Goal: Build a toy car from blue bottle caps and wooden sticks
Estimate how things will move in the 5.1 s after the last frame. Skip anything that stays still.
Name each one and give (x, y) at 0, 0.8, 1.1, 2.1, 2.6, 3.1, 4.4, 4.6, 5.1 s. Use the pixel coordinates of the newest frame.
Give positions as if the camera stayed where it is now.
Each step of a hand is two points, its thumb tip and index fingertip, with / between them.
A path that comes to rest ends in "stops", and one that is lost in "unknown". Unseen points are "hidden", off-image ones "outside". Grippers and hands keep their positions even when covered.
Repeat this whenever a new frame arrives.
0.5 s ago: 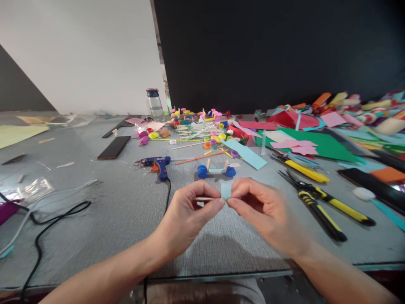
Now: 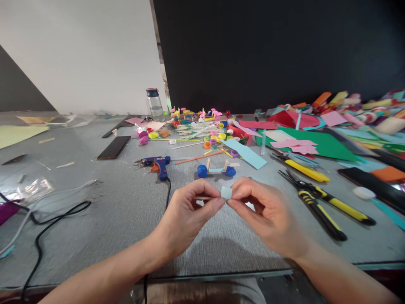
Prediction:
right hand: (229, 200)/(237, 207) (228, 200)/(235, 208) (230, 200)/(235, 208) (229, 200)/(236, 206) (227, 200)/(235, 209) (226, 201)/(235, 212) (234, 207)/(238, 207) (227, 205)/(238, 210) (235, 205)/(241, 213)

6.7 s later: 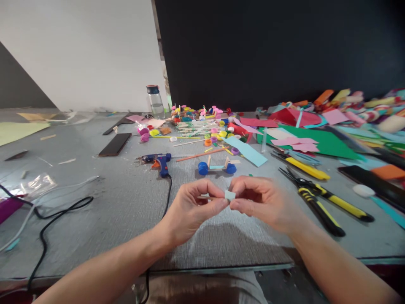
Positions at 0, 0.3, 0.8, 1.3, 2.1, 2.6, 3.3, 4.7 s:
left hand: (232, 202)/(222, 204) (228, 200)/(223, 204) (230, 197)/(223, 203) (225, 201)/(224, 202) (226, 202)/(226, 200) (226, 199)/(224, 203) (226, 206)/(230, 200) (225, 196)/(229, 198)
right hand: (227, 204)/(238, 208) (229, 197)/(238, 207) (230, 197)/(239, 208) (229, 197)/(236, 205) (229, 197)/(236, 205) (236, 190)/(240, 204) (238, 202)/(243, 211) (236, 188)/(235, 192)

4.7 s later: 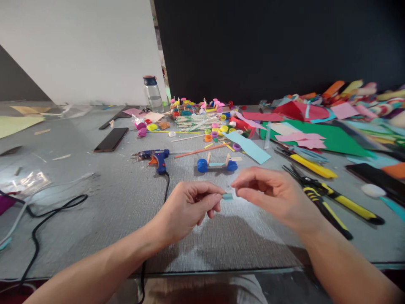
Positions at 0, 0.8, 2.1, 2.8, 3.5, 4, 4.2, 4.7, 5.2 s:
small light blue paper strip: (227, 196) (225, 194) (76, 211) (92, 218) (109, 220) (116, 218) (123, 216) (127, 214) (129, 219)
blue hot glue gun: (156, 157) (156, 157) (153, 160) (168, 150) (139, 177) (117, 199) stops
left hand: (224, 198)/(229, 200) (221, 195)/(224, 200) (68, 219)/(81, 215) (84, 225)/(94, 224) (101, 228)/(113, 225) (111, 224)/(120, 225) (117, 225)/(130, 223) (118, 221)/(125, 217) (122, 223)/(129, 221)
right hand: (237, 190)/(236, 194) (231, 197)/(227, 197) (155, 167)/(161, 161) (175, 168)/(179, 171) unknown

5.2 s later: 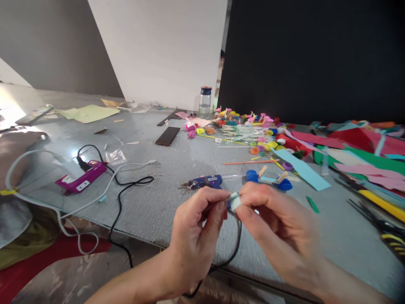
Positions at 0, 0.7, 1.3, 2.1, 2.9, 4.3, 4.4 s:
small light blue paper strip: (235, 201) (233, 201) (236, 201) (242, 202) (268, 196) (306, 200) (305, 198)
left hand: (221, 203)/(233, 202) (225, 200)/(231, 204) (228, 201)/(234, 205) (230, 208)/(239, 212) (269, 194)/(269, 200) (298, 200)/(319, 210) (296, 199)/(318, 207)
right hand: (241, 207)/(240, 221) (247, 202)/(233, 201) (239, 201)/(236, 199) (244, 205)/(249, 213) (276, 197)/(275, 203) (314, 203)/(316, 207) (312, 201)/(314, 203)

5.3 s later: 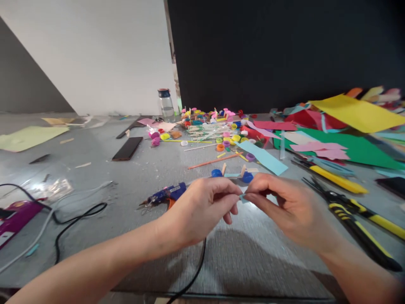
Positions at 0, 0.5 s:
small light blue paper strip: (242, 197) (147, 183)
left hand: (239, 198)/(244, 206) (148, 189)/(151, 186)
right hand: (247, 195)/(252, 205) (177, 187)/(192, 197)

